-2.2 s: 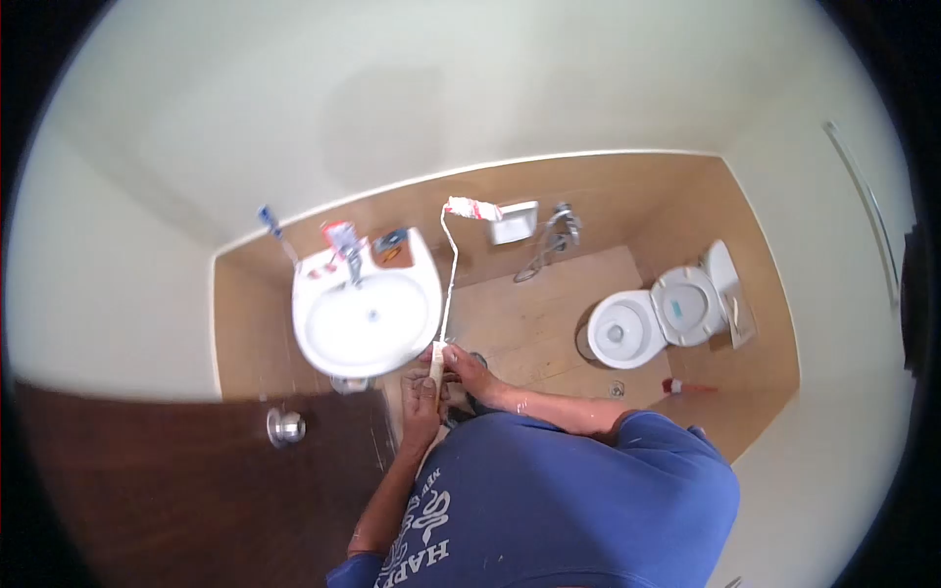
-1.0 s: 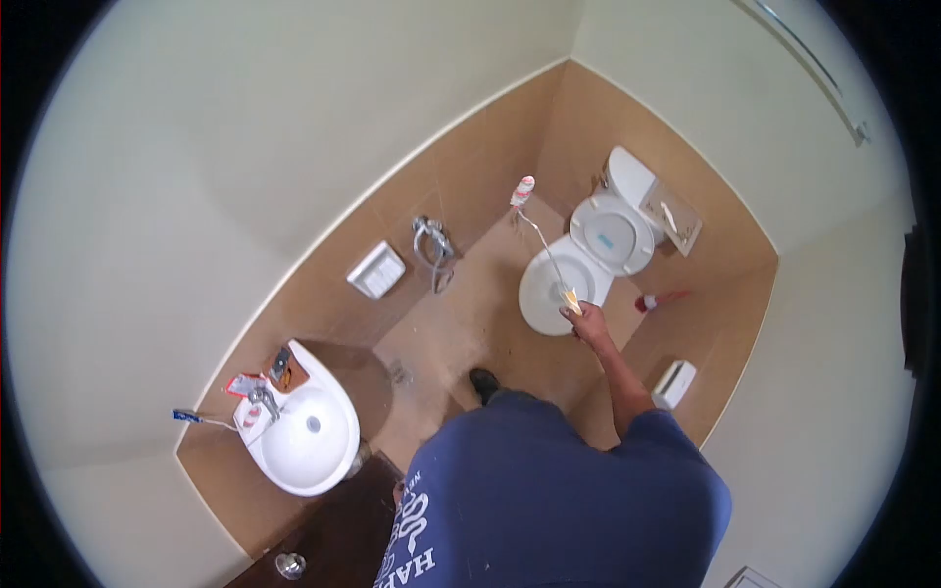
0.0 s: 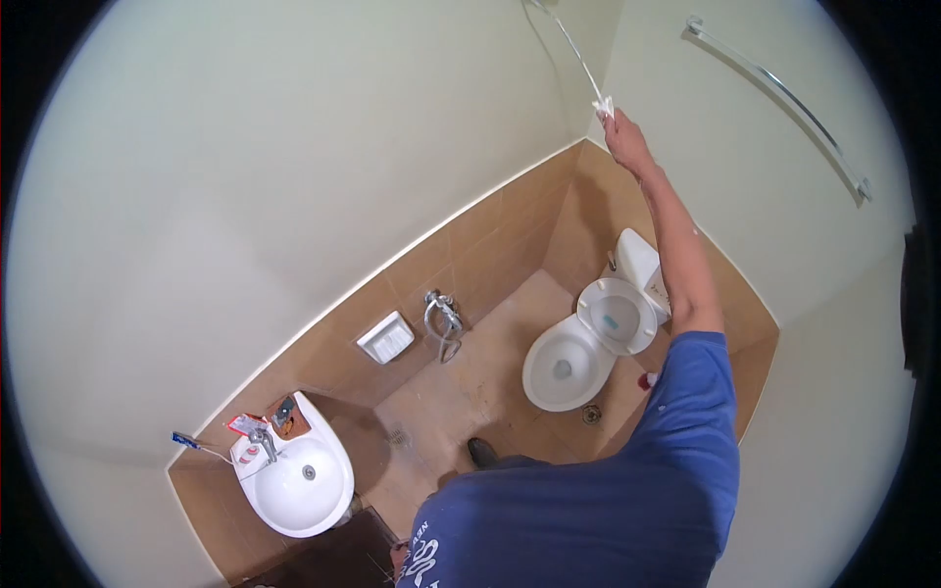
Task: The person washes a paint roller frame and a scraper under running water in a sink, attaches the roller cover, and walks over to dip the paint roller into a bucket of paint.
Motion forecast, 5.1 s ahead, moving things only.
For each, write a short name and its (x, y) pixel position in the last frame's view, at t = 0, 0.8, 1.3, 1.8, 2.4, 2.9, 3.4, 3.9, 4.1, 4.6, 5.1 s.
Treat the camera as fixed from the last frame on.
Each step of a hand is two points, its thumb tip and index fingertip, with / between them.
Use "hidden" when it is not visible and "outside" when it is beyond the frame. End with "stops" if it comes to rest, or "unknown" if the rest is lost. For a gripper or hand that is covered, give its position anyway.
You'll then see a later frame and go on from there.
long paint roller with yellow handle: (584, 65) (598, 249) (604, 191) (340, 400) (296, 519) (298, 526) (300, 523) (295, 510) (293, 507) (300, 500) (299, 496)
left hand: (408, 533)/(409, 531) (389, 516)/(387, 512) (403, 523)/(405, 524) (379, 481)/(375, 473) (288, 555)/(267, 544) (297, 545)/(300, 545) (309, 550)/(311, 548) (304, 533)/(308, 532) (300, 530)/(304, 530) (283, 515)/(288, 517) (283, 510)/(288, 511)
right hand: (605, 113)/(609, 121) (622, 312)/(629, 317) (618, 258)/(606, 269) (418, 392)/(426, 417) (299, 476)/(328, 488) (274, 484)/(296, 478) (244, 444)/(249, 432) (251, 443)/(246, 437) (288, 465)/(288, 454) (294, 459)/(296, 468) (288, 463)/(293, 470)

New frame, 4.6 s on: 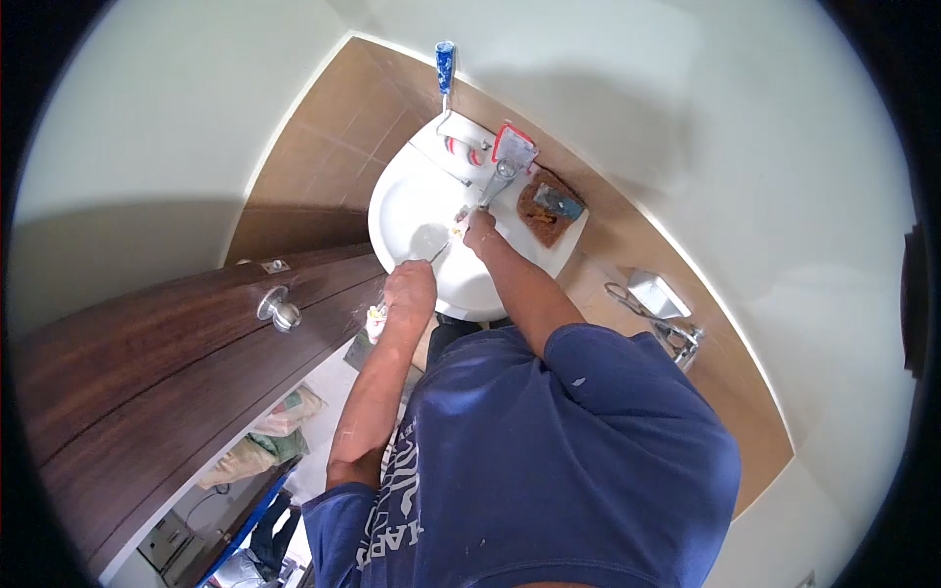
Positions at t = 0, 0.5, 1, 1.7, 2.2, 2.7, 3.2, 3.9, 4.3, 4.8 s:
long paint roller with yellow handle: (438, 254) (445, 255) (438, 251) (440, 252) (443, 242) (454, 203) (456, 195) (444, 195) (448, 194) (453, 197)
left hand: (418, 276)/(418, 277) (430, 278)/(429, 279) (417, 270)/(417, 272) (420, 271)/(419, 273) (415, 245)/(416, 248) (435, 176)/(434, 176) (434, 166)/(434, 166) (418, 173)/(419, 172) (424, 169)/(424, 168) (431, 173)/(429, 171)
right hand: (479, 201)/(467, 205) (470, 196)/(465, 207) (459, 207)/(455, 209) (465, 204)/(458, 209) (464, 228)/(478, 240) (478, 213)/(474, 215) (476, 221)/(482, 212) (470, 219)/(473, 210) (472, 220)/(476, 208) (471, 222)/(479, 214)

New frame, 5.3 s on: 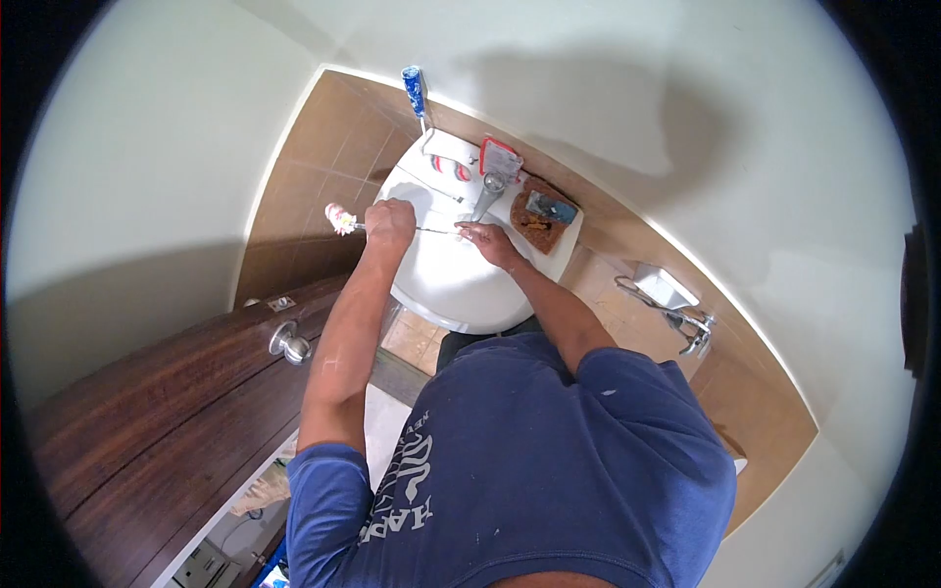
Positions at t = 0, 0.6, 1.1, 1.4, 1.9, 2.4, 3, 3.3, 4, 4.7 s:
long paint roller with yellow handle: (429, 231) (420, 243) (424, 246) (424, 243) (435, 222) (440, 204) (438, 201) (441, 198) stops
left hand: (400, 217)/(399, 217) (398, 242)/(388, 241) (393, 243)/(392, 244) (394, 241)/(391, 240) (402, 213)/(395, 213) (472, 228)/(474, 232) (473, 219)/(481, 222) (478, 220)/(478, 223) (481, 220)/(474, 228) (480, 220)/(486, 227)
right hand: (462, 234)/(458, 224) (476, 219)/(466, 218) (478, 230)/(487, 231) (470, 228)/(471, 237) (498, 230)/(489, 235) (501, 228)/(493, 232) (503, 234)/(489, 232) (504, 234)/(490, 234) (500, 256)/(507, 248) (501, 237)/(499, 262)

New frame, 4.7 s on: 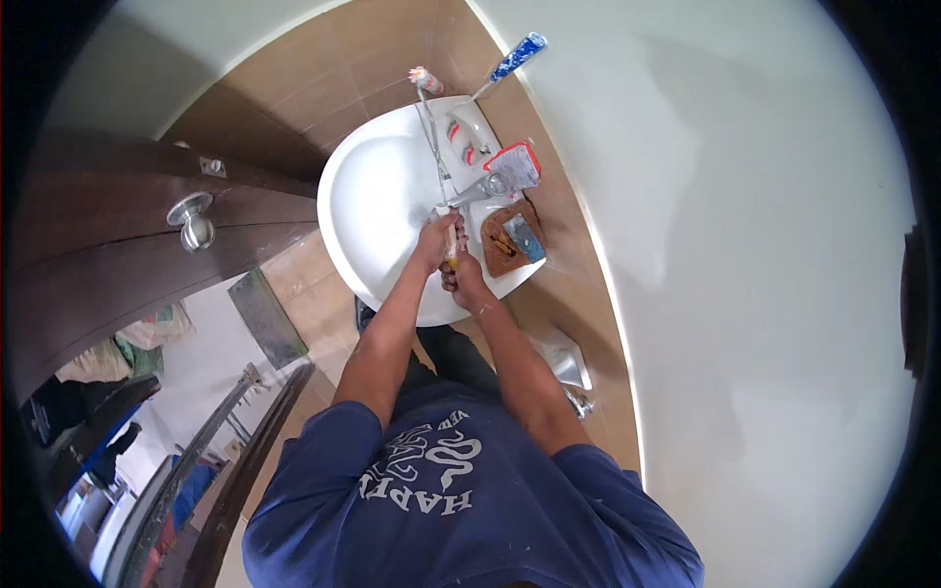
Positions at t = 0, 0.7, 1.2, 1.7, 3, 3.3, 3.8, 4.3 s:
long paint roller with yellow handle: (440, 171) (442, 170) (442, 169) (442, 172) (438, 169) (440, 168) (437, 171) (417, 185)
flat metal scraper: (523, 238) (523, 238) (523, 238) (523, 238) (523, 238) (523, 234) (533, 228) (438, 234)
left hand: (457, 209)/(458, 219) (439, 207)/(459, 215) (454, 206)/(456, 209) (446, 210)/(461, 220) (441, 215)/(458, 227) (454, 229)/(461, 226) (438, 219)/(454, 224) (424, 262)/(418, 235)
right hand: (464, 237)/(447, 259) (459, 253)/(456, 256) (456, 256)/(456, 256) (457, 253)/(455, 253) (466, 265)/(463, 269) (525, 259)/(537, 238) (535, 249)/(539, 240) (441, 243)/(442, 244)

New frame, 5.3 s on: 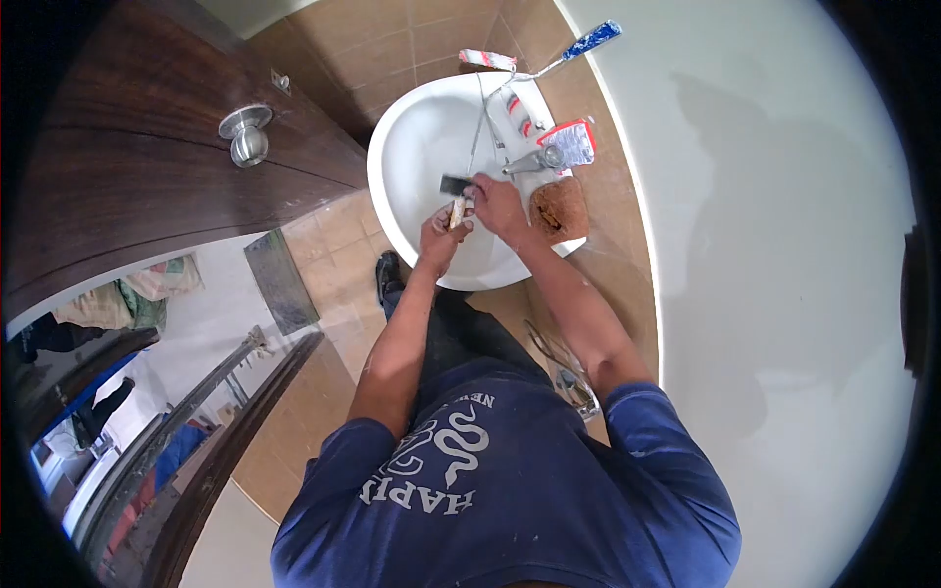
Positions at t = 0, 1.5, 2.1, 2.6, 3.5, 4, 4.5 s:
flat metal scraper: (460, 187) (452, 212) (457, 201) (480, 211) (490, 212) (492, 211) (495, 197)
left hand: (471, 226)/(468, 204) (448, 243)/(466, 214) (447, 239)/(467, 215) (475, 226)/(479, 222) (483, 228)/(487, 212) stops
right hand: (472, 186)/(477, 185) (464, 218)/(470, 215) (470, 204)/(477, 205) (487, 216)/(484, 229) (495, 213)/(488, 225) (496, 211)/(489, 222) (499, 197)/(493, 208)

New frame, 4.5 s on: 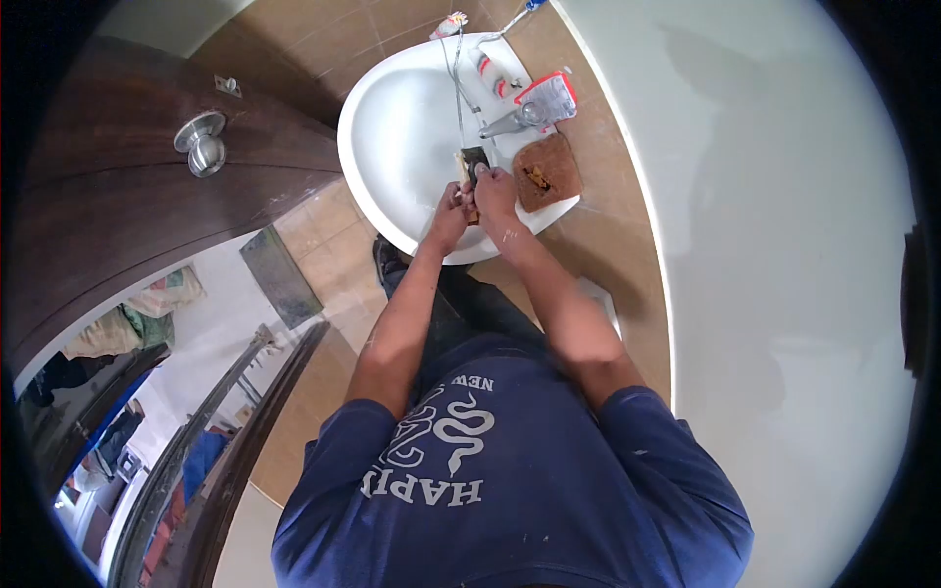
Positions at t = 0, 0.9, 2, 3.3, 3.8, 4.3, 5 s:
flat metal scraper: (476, 163) (481, 167) (476, 170) (488, 183) (459, 153) (446, 190) (447, 169)
left hand: (471, 195)/(471, 187) (480, 205)/(458, 169) (480, 204)/(455, 169) (481, 198)/(472, 177) (467, 200)/(457, 181) stops
right hand: (479, 162)/(474, 175) (485, 170)/(482, 183) (486, 174)/(490, 184) (496, 188)/(500, 197) (472, 162)/(481, 160) (461, 187)/(468, 184) (460, 174)/(467, 173)

